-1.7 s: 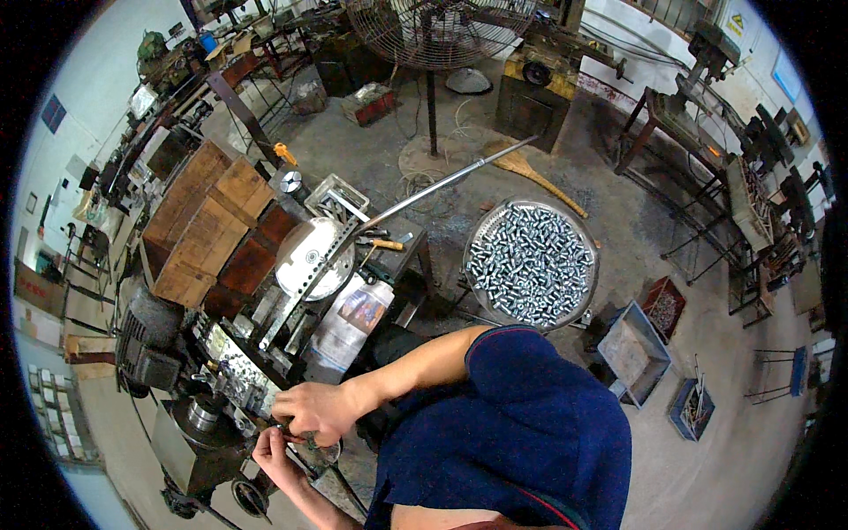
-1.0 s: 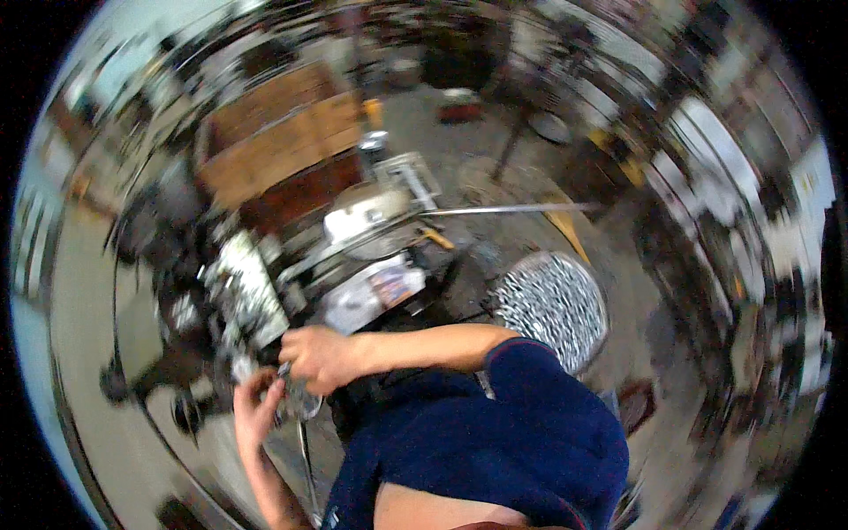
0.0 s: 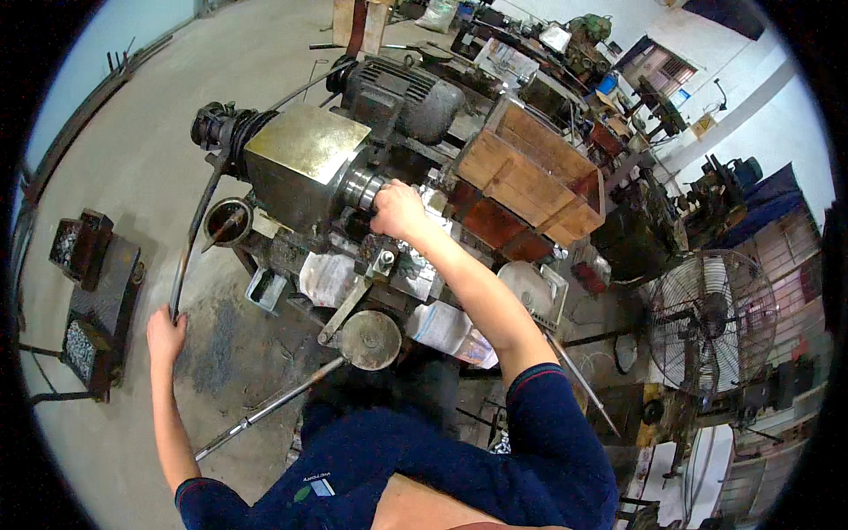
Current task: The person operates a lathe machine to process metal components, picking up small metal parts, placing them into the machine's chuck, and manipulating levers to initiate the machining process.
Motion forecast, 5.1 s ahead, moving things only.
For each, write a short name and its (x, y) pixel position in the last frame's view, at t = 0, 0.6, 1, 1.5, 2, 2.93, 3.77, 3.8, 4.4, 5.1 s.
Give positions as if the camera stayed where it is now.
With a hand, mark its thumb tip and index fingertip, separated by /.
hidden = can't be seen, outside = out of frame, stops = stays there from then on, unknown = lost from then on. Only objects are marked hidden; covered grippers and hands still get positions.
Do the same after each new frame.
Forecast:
long curved clamping lever: (178, 289) (156, 234) (165, 240) (165, 240) (165, 240) (165, 240) (168, 230) (159, 240) (181, 260) (176, 242)
straight steel feed lever: (584, 384) (584, 384) (584, 384) (566, 391) (509, 415) (581, 376) (590, 386) stops
lathe tool carriage: (415, 262) (415, 262) (415, 262) (401, 241) (401, 236) (387, 239) (422, 254) stops
left hand: (182, 315)/(170, 315) (150, 255)/(145, 240) (248, 293)/(245, 281) (226, 310)/(223, 299) (228, 328)/(227, 322) (268, 291)/(251, 293) (159, 238)/(157, 229) (147, 242)/(143, 234) (185, 300)/(176, 301) (177, 274)/(173, 278)
right hand: (382, 221)/(386, 212) (394, 224)/(397, 211) (515, 310)/(516, 291) (555, 399)/(568, 396) (493, 436)/(497, 429) (574, 372)/(577, 371) (395, 230)/(396, 212) (388, 227)/(389, 212) (409, 209)/(416, 197) (564, 358)/(569, 343)

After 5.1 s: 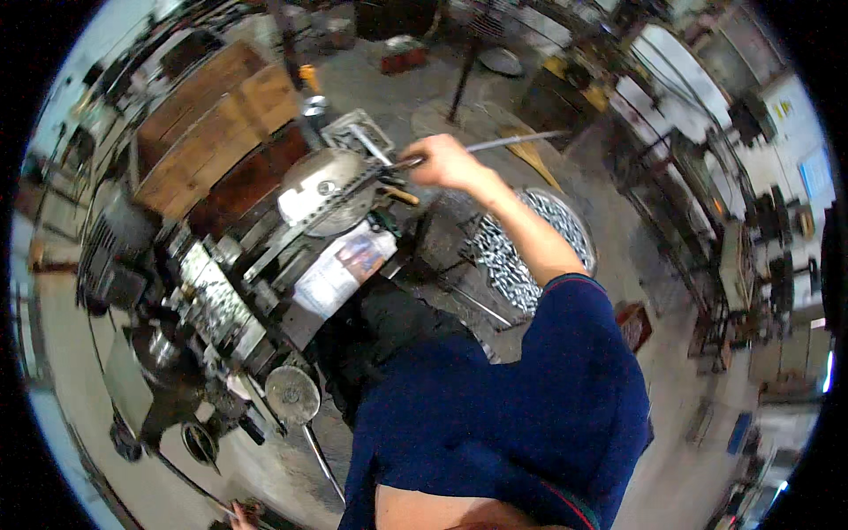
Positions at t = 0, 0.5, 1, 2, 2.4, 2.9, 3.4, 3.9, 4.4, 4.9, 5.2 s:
long curved clamping lever: (209, 497) (203, 493) (192, 494) (192, 494) (192, 494) (244, 516) (241, 518) outside (202, 510) stops
straight steel feed lever: (484, 146) (484, 146) (484, 146) (484, 146) (484, 146) (484, 146) (484, 146) (484, 146) (484, 146) (480, 146) (478, 205)
lathe tool carriage: (215, 294) (215, 294) (215, 294) (215, 294) (215, 294) (215, 294) (215, 294) (215, 294) (215, 294) (243, 280) (237, 292)
small metal cylinder: hidden hidden (406, 213) (227, 399) (175, 339) (177, 318) stops
left hand: (234, 502)/(239, 504) (231, 497)/(238, 499) (214, 467)/(197, 459) (221, 401)/(246, 407) (202, 473)/(202, 467) (263, 510)/(267, 516) (266, 511)/(261, 519) outside (256, 443)/(247, 444) (254, 439)/(246, 437) (283, 471)/(278, 469)
right hand: (420, 173)/(408, 156) (496, 223)/(501, 218) (428, 239)/(408, 221) (268, 398)/(246, 400) (206, 343)/(196, 340) (203, 320)/(197, 314) (199, 321)/(193, 318) (203, 320)/(194, 316) (257, 275)/(231, 262) (484, 160)/(477, 137) (497, 221)/(500, 210)

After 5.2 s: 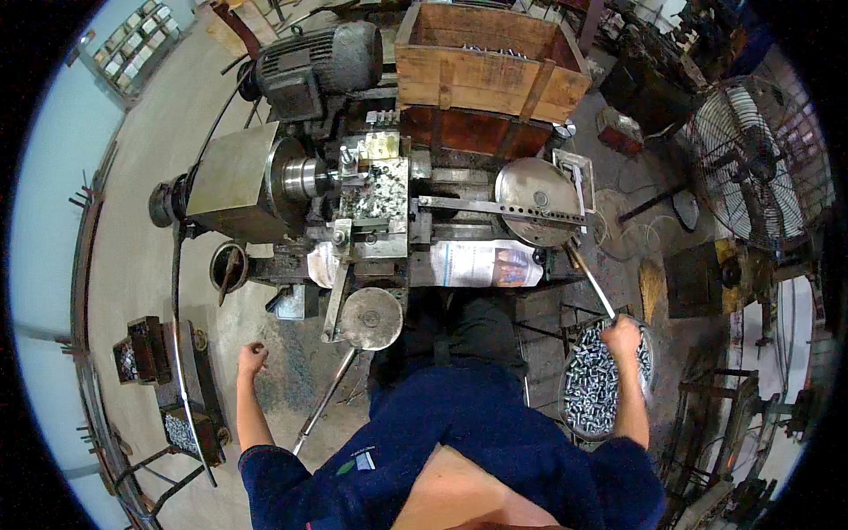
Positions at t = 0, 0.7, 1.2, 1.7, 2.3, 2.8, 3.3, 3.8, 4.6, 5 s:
long curved clamping lever: (176, 321) (176, 321) (176, 321) (176, 321) (189, 318) (190, 308) (187, 295) (187, 297) (207, 311) (207, 311)
straight steel feed lever: (608, 309) (593, 315) (644, 262) stops
small metal cylinder: (330, 176) (330, 176) (330, 176) (330, 176) (314, 176) (384, 114) hidden hidden hidden hidden
left hand: (265, 349)/(263, 344) (269, 317)/(263, 310) (295, 307)/(283, 312) (295, 306)/(287, 305) (197, 349)/(196, 362) (213, 342)/(211, 344) (202, 325)/(202, 328) (206, 325)/(202, 328) (339, 261)/(361, 262) (345, 267)/(349, 283)
right hand: (608, 331)/(617, 325) (595, 342)/(605, 341) (617, 273)/(629, 246) (466, 213)/(459, 181) (329, 200)/(326, 191) (388, 121)/(405, 107) (541, 294)/(552, 273) (589, 332)/(595, 330) (387, 316)/(375, 305) (380, 325)/(379, 313)

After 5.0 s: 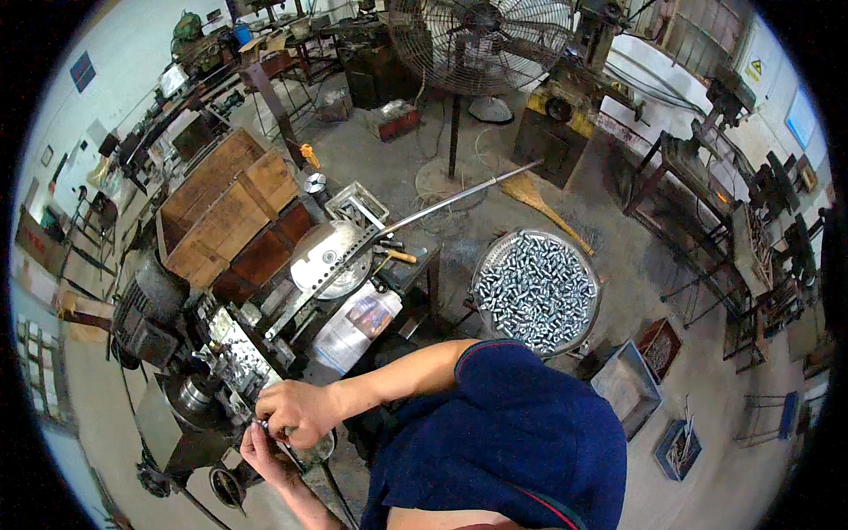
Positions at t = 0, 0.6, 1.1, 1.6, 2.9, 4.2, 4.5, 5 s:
long curved clamping lever: (205, 511) (205, 511) outside outside outside outside outside outside
straight steel feed lever: (460, 195) (460, 195) hidden hidden (457, 286) (463, 208) stops
lathe tool carriage: (238, 355) (238, 355) (238, 355) (238, 355) (258, 356) (244, 362) stops
small metal cylinder: (261, 424) (252, 389) (222, 352) (221, 339) (223, 372) (223, 372) (223, 367) (217, 378)
left hand: (253, 426)/(266, 434) (235, 469)/(231, 466) outside outside (324, 517)/(321, 515) (295, 482)/(284, 486) outside outside
right hand: (295, 442)/(288, 436) (254, 410)/(241, 407) (222, 384)/(218, 374) (215, 378)/(213, 370) (489, 309)/(489, 297) (338, 279)/(320, 264) (229, 378)/(218, 372) (221, 386)/(216, 378)

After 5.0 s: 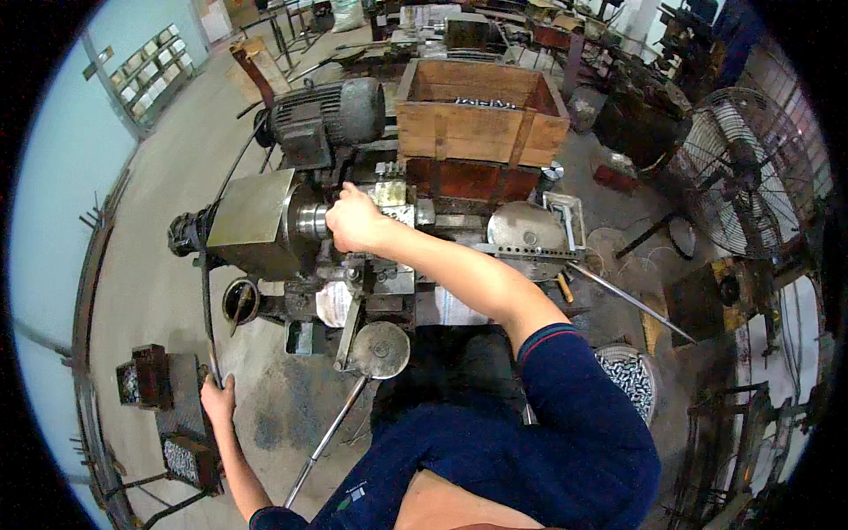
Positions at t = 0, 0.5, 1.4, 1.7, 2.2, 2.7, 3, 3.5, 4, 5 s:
long curved clamping lever: (209, 338) (198, 336) (228, 338) (220, 337) (202, 340) (214, 361) (214, 361) (214, 361) (219, 375) (186, 362)
small metal cylinder: hidden hidden hidden hidden (594, 342) (420, 308) (418, 312) (361, 238) (352, 210) (365, 206)
left hand: (229, 374)/(218, 377) (217, 366)/(220, 369) (239, 382)/(250, 378) (230, 380)/(238, 370) (213, 356)/(207, 351) (410, 310)/(429, 325) (405, 317)/(405, 334) (277, 311)/(284, 303) (233, 390)/(226, 388) (184, 384)/(182, 382)
right hand: (350, 237)/(351, 227) (475, 211)/(474, 181) (597, 365)/(602, 364) (602, 360)/(607, 359) (593, 354)/(595, 345) (434, 351)/(421, 330) (427, 356)/(412, 337) (374, 274)/(369, 261) (354, 241)/(355, 231) (349, 236)/(353, 226)

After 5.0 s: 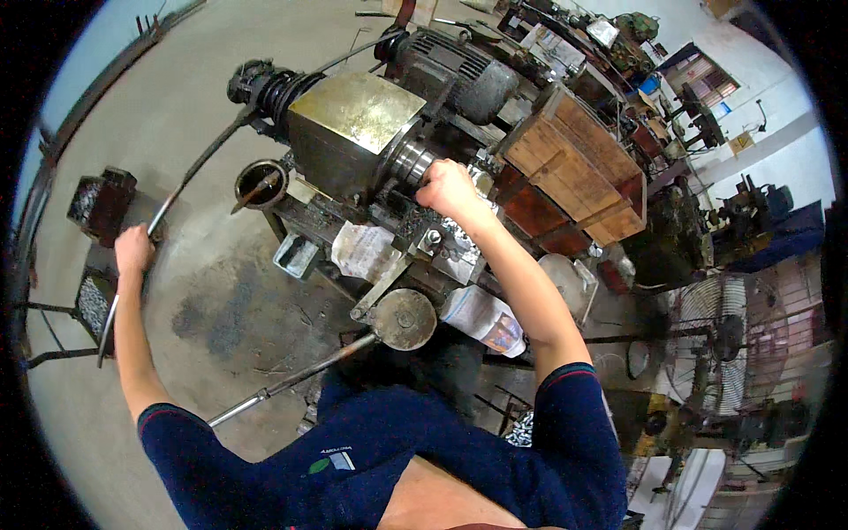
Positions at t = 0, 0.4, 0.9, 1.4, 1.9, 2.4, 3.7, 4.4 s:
long curved clamping lever: (159, 216) (171, 202) (171, 202) (171, 202) (171, 202) (171, 202) (192, 226) (235, 204)
straight steel feed lever: (597, 384) (597, 384) (572, 394) (521, 413) (592, 384) (603, 384) stops
lathe tool carriage: (458, 245) (458, 245) (427, 217) (436, 214) (436, 215) (456, 219) stops
small metal cylinder: (431, 172) (398, 170) (398, 170) (398, 170) (398, 170) (398, 170) (467, 155) hidden
left hand: (145, 240)/(143, 236) (277, 261)/(272, 247) (246, 272)/(242, 262) (245, 287)/(244, 279) (275, 253)/(267, 240) (280, 261)/(272, 249) (201, 254)/(194, 261) (236, 270)/(230, 250)
right hand: (423, 194)/(430, 187) (537, 291)/(539, 270) (568, 409)/(575, 408) (503, 434)/(513, 429) (588, 395)/(598, 390) (567, 337)/(577, 319) (496, 176)/(506, 174) (543, 431)/(550, 426)

